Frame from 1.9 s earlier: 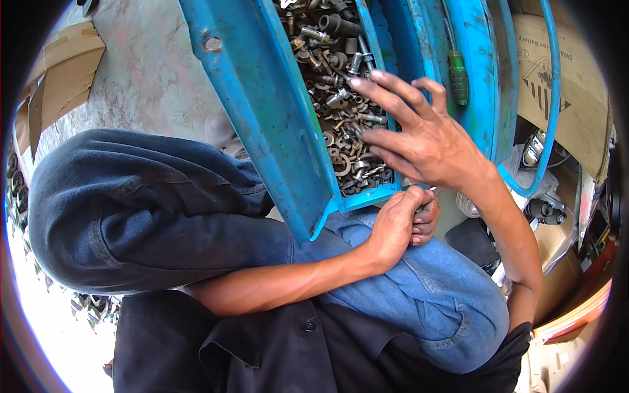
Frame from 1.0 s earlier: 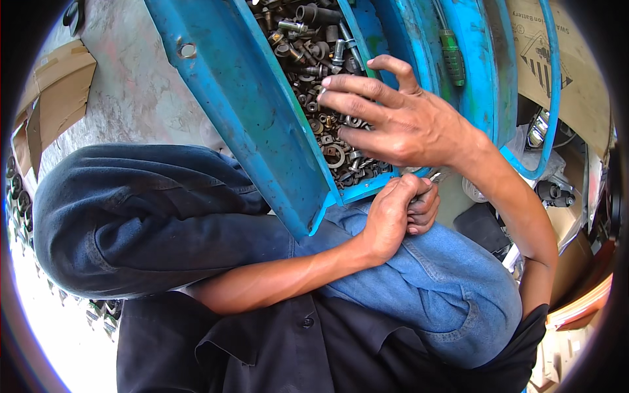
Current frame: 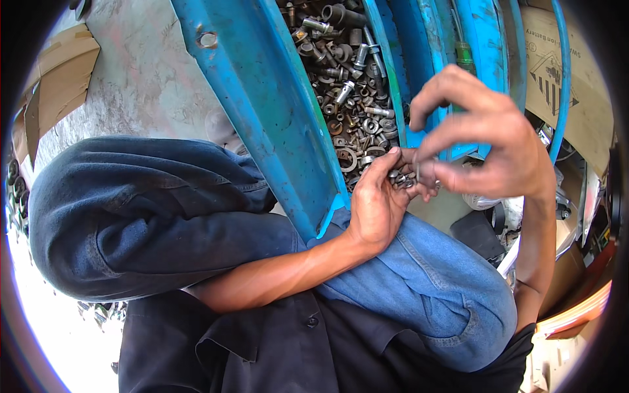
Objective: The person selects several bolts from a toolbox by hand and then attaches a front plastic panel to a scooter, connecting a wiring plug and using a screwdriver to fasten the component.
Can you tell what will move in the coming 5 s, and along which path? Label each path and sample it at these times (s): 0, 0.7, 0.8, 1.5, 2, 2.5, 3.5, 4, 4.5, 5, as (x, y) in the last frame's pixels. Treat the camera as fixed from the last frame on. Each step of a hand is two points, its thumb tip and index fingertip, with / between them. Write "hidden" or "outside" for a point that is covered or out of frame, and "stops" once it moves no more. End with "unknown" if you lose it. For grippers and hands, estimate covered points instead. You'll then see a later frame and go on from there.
handful of small bolts: (401, 179) (394, 203) (393, 200) (403, 197) (402, 204) (405, 203) hidden hidden hidden hidden
left hand: (387, 148)/(420, 153) (390, 173)/(399, 204) (388, 170)/(400, 201) (398, 166)/(415, 193) (407, 177)/(399, 210) (411, 181)/(400, 210) (417, 180)/(402, 210) unknown
right hand: (437, 167)/(432, 152) (375, 138)/(375, 133) (368, 141)/(366, 134) (415, 143)/(402, 123) (363, 158)/(363, 156) (381, 176)/(382, 172) (390, 126)/(378, 120) (374, 151)/(369, 147) (376, 165)/(360, 160) (364, 177)/(376, 174)

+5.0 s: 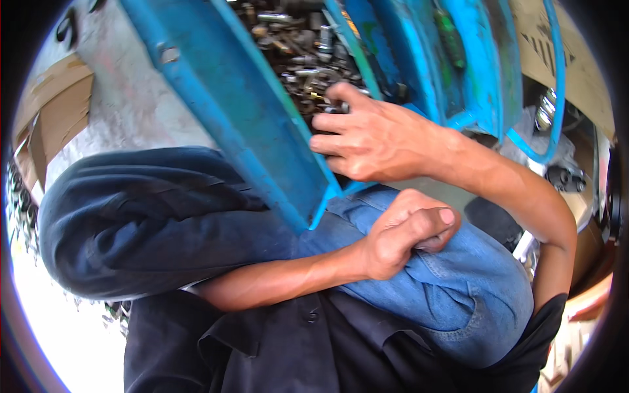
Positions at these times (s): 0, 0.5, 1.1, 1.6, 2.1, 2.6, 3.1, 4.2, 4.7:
handful of small bolts: hidden hidden hidden (283, 67) (292, 77) (279, 69) (189, 62) (208, 61) (216, 63)
left hand: (448, 211)/(415, 245) (425, 102)/(439, 125) (344, 33)/(373, 27) (235, 48)/outside (240, 54)/(280, 3) (221, 50)/outside (137, 65)/(122, 13) (155, 52)/(140, 2) (161, 53)/outside
right hand: (350, 166)/(362, 161) (381, 148)/(364, 131) (353, 62)/(343, 34) (360, 14)/(366, 26) (339, 41)/(334, 26) (372, 81)/(366, 69) (409, 168)/(379, 150) (381, 107)/(339, 80) (343, 163)/(351, 160)

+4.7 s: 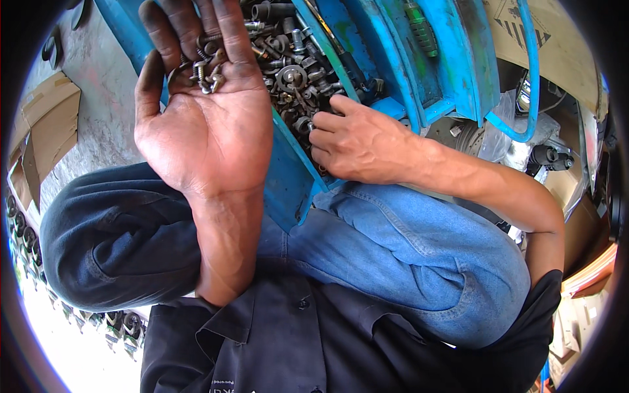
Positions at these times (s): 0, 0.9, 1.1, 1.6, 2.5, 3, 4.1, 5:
handful of small bolts: (204, 67) (251, 73) (246, 68) (259, 66) (257, 69) (267, 67) (268, 71) (288, 72)
left hand: (151, 60)/(141, 7) (206, 52)/(221, 10) (201, 47)/(207, 10) (214, 45)/(229, 1) (212, 48)/(226, 4) (224, 43)/(249, 5) (226, 45)/(248, 27) (250, 45)/(296, 13)
right hand: (330, 157)/(337, 153) (340, 84)/(332, 50) (373, 136)/(363, 127) (372, 139)/(371, 130) (361, 144)/(361, 142) (364, 134)/(365, 131) (362, 149)/(366, 145) (378, 68)/(374, 49)

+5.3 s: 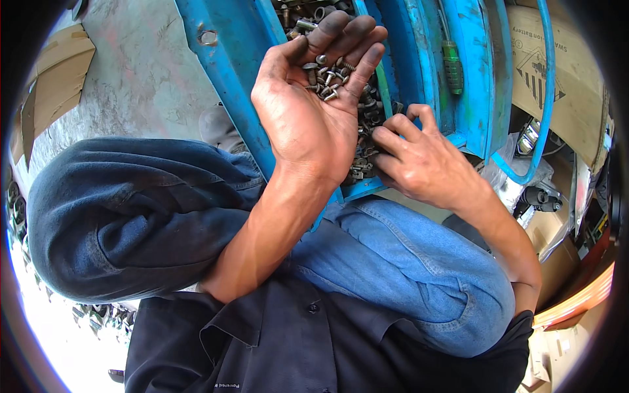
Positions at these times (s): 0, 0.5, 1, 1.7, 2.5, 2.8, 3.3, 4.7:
handful of small bolts: (328, 77) (333, 79) (338, 87) hidden hidden hidden hidden hidden
left hand: (293, 40)/(333, 15) (297, 42)/(339, 17) (309, 36)/(323, 57) unknown
right hand: (387, 169)/(390, 164) (387, 162)/(388, 159) (408, 79)/(418, 53) unknown

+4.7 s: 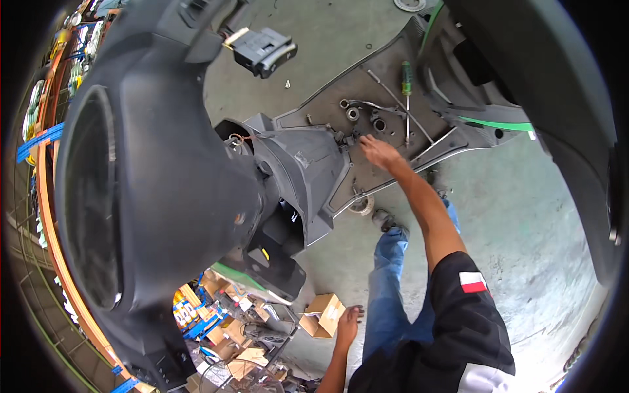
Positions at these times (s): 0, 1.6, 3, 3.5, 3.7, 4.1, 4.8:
black scooter handlebar assembly: (133, 187) (148, 187) (124, 220) (124, 220) (124, 220) (136, 228) (116, 343)
left hand: (356, 307)/(361, 307) (302, 306)/(303, 299) (286, 291)/(288, 282) (307, 303)/(309, 296) (306, 298)/(309, 291) (299, 296)/(301, 289) (285, 288)/(289, 282)
right hand: (368, 153)/(363, 148) (162, 354)/(175, 308) (293, 106)/(290, 98) (294, 88)/(292, 77) (293, 81)/(291, 71) (286, 143)/(299, 109) (207, 366)/(258, 321)

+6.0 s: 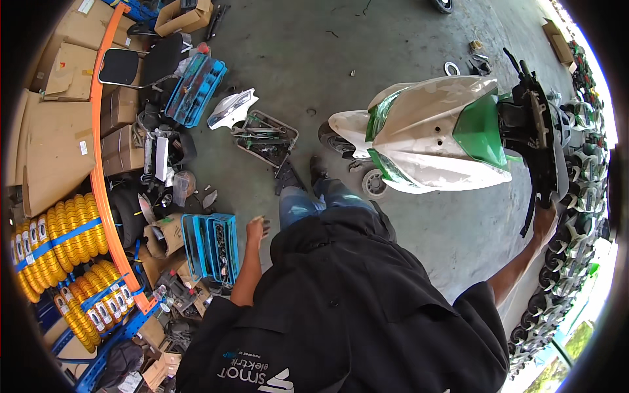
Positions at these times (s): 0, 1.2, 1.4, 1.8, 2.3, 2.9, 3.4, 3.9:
black scooter handlebar assembly: (539, 133) (534, 115) (535, 112) (537, 115) (530, 114) (517, 113) (517, 113) hidden
left hand: (261, 219)/(264, 215) (254, 177)/(257, 173) (256, 182)/(259, 178) (248, 186)/(251, 183) (240, 184)/(242, 183) (206, 169)/(210, 167) (210, 131)/(213, 135) (197, 126)/(202, 125)
right hand: (538, 199)/(544, 198) (510, 126)/(522, 146) (520, 134)/(522, 147) (522, 134)/(523, 142) (518, 142)/(515, 145) (329, 126)/(329, 127) (258, 102)/(265, 105) (254, 98)/(257, 102)

